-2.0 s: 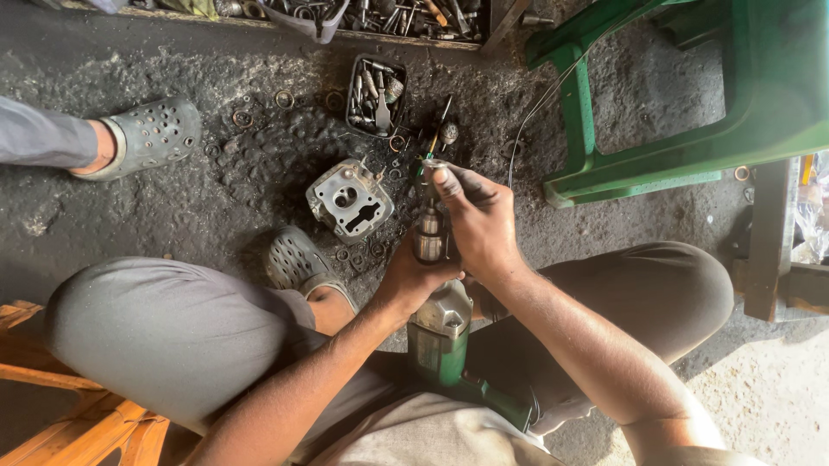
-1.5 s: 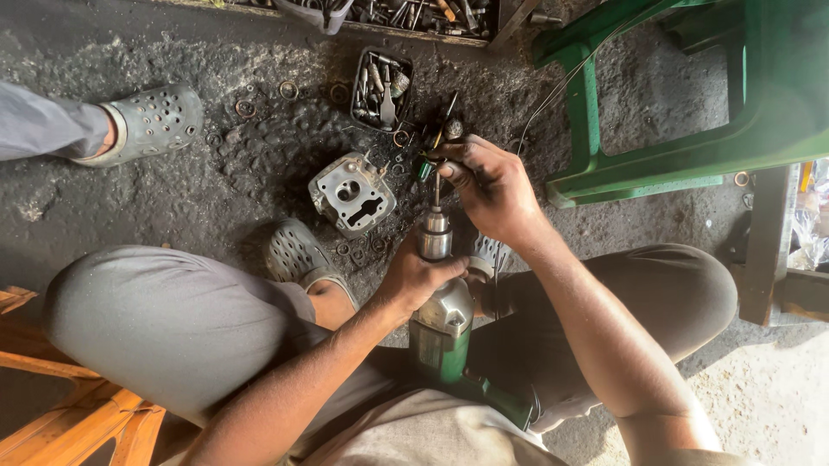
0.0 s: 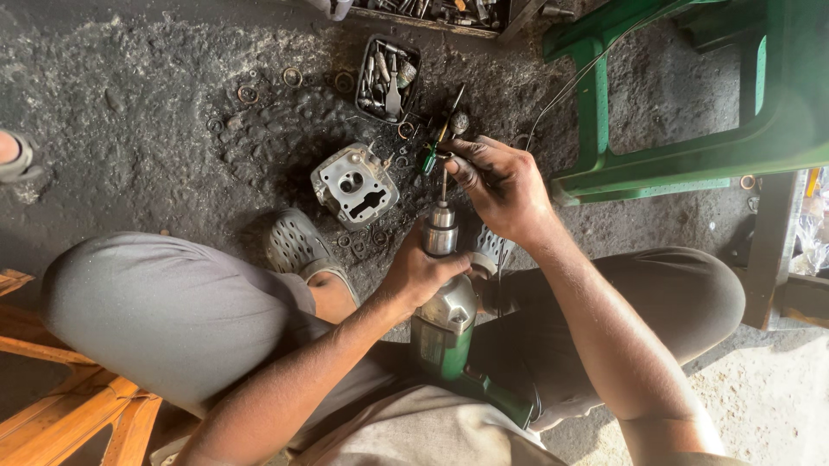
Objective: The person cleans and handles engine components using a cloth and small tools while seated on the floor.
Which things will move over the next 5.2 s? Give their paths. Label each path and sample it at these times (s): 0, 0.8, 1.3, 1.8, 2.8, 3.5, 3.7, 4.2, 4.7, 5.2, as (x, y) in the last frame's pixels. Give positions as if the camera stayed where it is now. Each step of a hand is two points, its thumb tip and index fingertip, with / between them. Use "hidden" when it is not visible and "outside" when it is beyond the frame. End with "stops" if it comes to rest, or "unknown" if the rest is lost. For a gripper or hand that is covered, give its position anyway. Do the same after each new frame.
green electric drill: (444, 322) (450, 319) (400, 251) (375, 226) (379, 230) (371, 235) (383, 239) (378, 210) (412, 176) (533, 154)
steel engine valve: (444, 176) (446, 173) (306, 112) (236, 103) (253, 127) (278, 109) (316, 110) (302, 97) (207, 68) (300, 110)
left hand: (474, 255)/(462, 230) (472, 261)/(460, 231) (378, 190)/(354, 169) (317, 152)/(307, 149) (335, 156)/(320, 154) (345, 151)/(336, 155) (363, 152)/(356, 157) (342, 128)/(342, 134) (233, 79)/(256, 72) (300, 125)/(320, 112)
right hand: (448, 165)/(451, 151) (463, 182)/(464, 173) (464, 303)/(453, 278) (439, 250)/(417, 210) (450, 261)/(418, 216) (441, 279)/(414, 226) (430, 275)/(416, 221) (434, 256)/(420, 215) (476, 210)/(445, 170) (548, 181)/(555, 155)

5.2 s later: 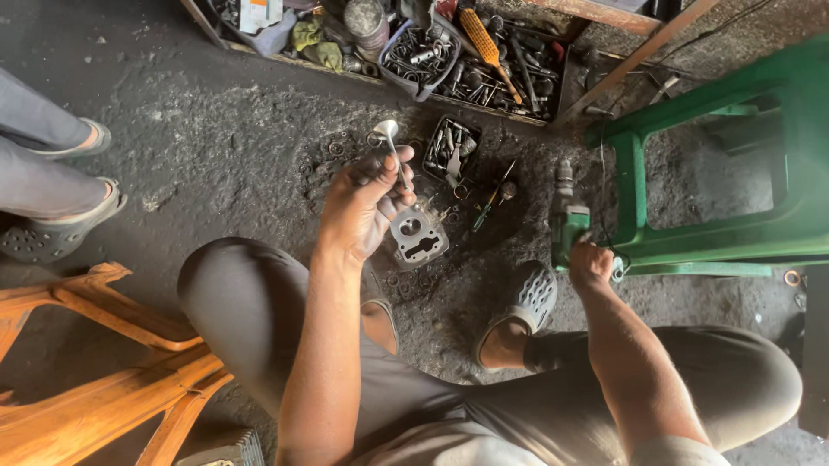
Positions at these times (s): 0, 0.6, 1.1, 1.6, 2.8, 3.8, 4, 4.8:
steel engine valve: (394, 151) (415, 170) (434, 193) (452, 181) (450, 233) hidden hidden hidden
left hand: (393, 162)/(407, 156) (426, 186)/(425, 171) (432, 191)/(432, 172) (442, 197)/(436, 181) (393, 161)/(386, 155) (411, 72)/(388, 52) (386, 14)/(395, 21) (442, 7)/outside
right hand: (581, 253)/(589, 230) (572, 259)/(582, 235) (533, 243)/(546, 234) (468, 203)/(470, 158) (453, 233)/(456, 229) (441, 199)/(446, 190) (443, 127)/(453, 105) unknown

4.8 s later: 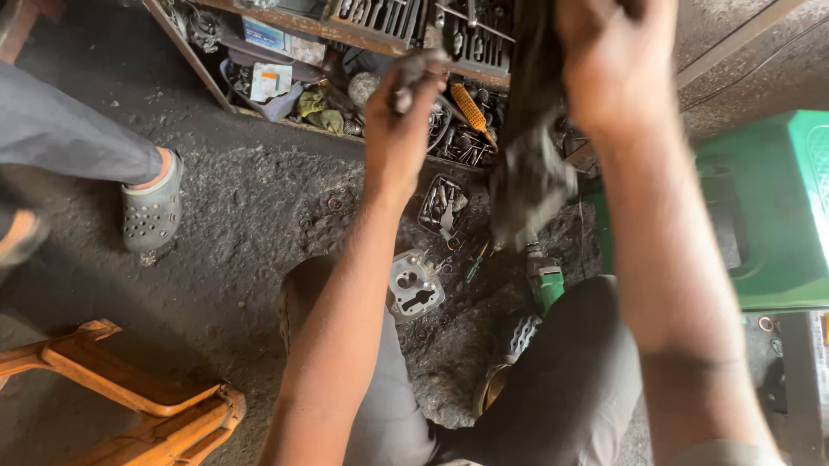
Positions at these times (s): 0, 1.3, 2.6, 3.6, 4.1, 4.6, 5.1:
grey cloth rag: hidden (484, 141) (495, 212) (500, 220) (468, 108) hidden hidden
left hand: (439, 78)/(445, 65) (439, 94)/(465, 109) (490, 194)/(459, 199) (476, 212)/(456, 230) (441, 128)/(405, 119) (402, 207)/(387, 172) (397, 254)/(399, 242)

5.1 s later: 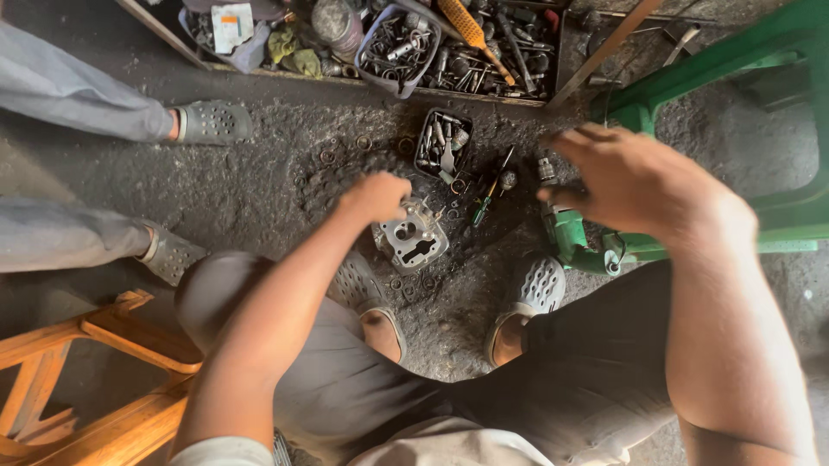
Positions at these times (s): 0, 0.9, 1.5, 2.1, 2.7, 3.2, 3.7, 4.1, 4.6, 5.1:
black marker pen: hidden hidden hidden hidden (470, 152) (585, 182) (484, 246) (479, 247) stops
black marker cap: hidden hidden hidden hidden (424, 171) (421, 177) (383, 129) (386, 133) stops
left hand: (397, 216)/(401, 203) (372, 159)/(358, 126) (373, 204)/(364, 166) (385, 224)/(376, 185) (434, 194)/(425, 133) (420, 188)/(415, 184) (389, 146)/(370, 141) (389, 150)/(373, 147) stops
right hand: (549, 195)/(550, 133) (558, 163)/(567, 121) outside unknown

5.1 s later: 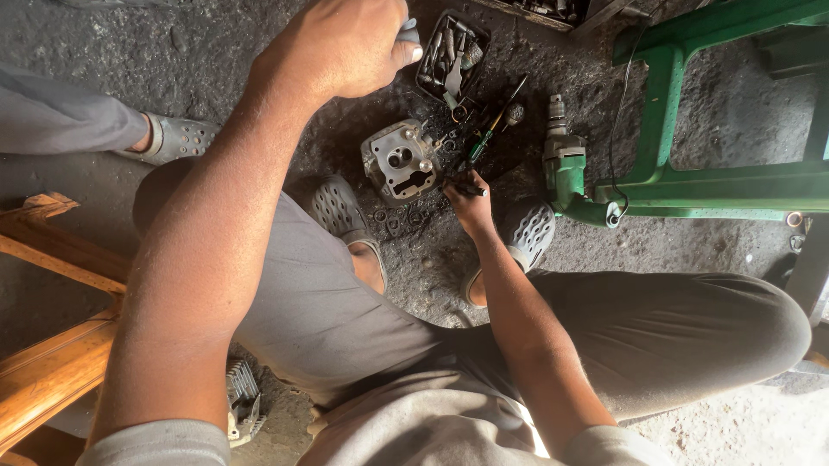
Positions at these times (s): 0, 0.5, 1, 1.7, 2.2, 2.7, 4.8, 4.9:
black marker pen: (466, 186) (500, 148) (554, 105) (503, 28) hidden hidden hidden hidden
black marker cap: (408, 31) (413, 44) (446, 64) (450, 10) hidden hidden hidden hidden
aluminium cylinder head: (403, 162) (403, 162) (403, 162) (403, 162) (403, 162) (420, 162) hidden hidden
left hand: (413, 52)/(392, 41) (419, 66)/(410, 45) (446, 88)/(460, 50) (447, 40)/(444, 2) outside (427, 7)/outside (375, 72)/(336, 37) (304, 51)/(264, 33)
right hand: (444, 187)/(452, 182) (470, 136)/(481, 139) (518, 100)/(522, 79) (560, 33)/(554, 43) unknown

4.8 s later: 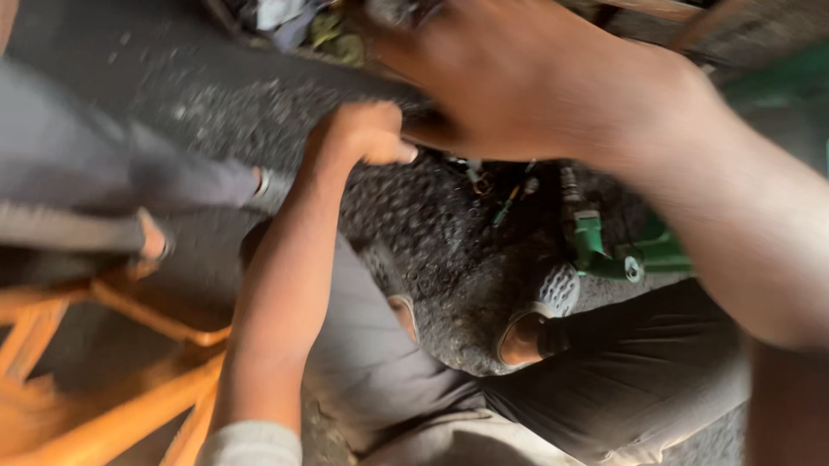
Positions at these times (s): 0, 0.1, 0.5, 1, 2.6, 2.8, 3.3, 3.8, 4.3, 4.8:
finned aluminium cylinder head: (302, 429) (302, 429) (302, 429) (302, 429) (302, 201) (484, 194) (423, 246) (414, 230) (433, 235) (412, 233)
left hand: (407, 155)/(378, 132) (357, 145)/(328, 134) (220, 455)/(213, 455) outside (294, 307)/(210, 245) (426, 267)/(443, 207) (404, 255)/(436, 245) (416, 204)/(436, 194) (423, 227)/(409, 223) (440, 251)/(441, 239)
right hand: (396, 141)/(361, 62) (488, 174)/(470, 119) (497, 200)/(497, 182) (506, 214)/(514, 191) (594, 228)/(596, 190) (594, 225)/(596, 186) (615, 202)/(624, 184) (606, 193)/(602, 166) (601, 202)/(604, 161) (589, 202)/(592, 164)

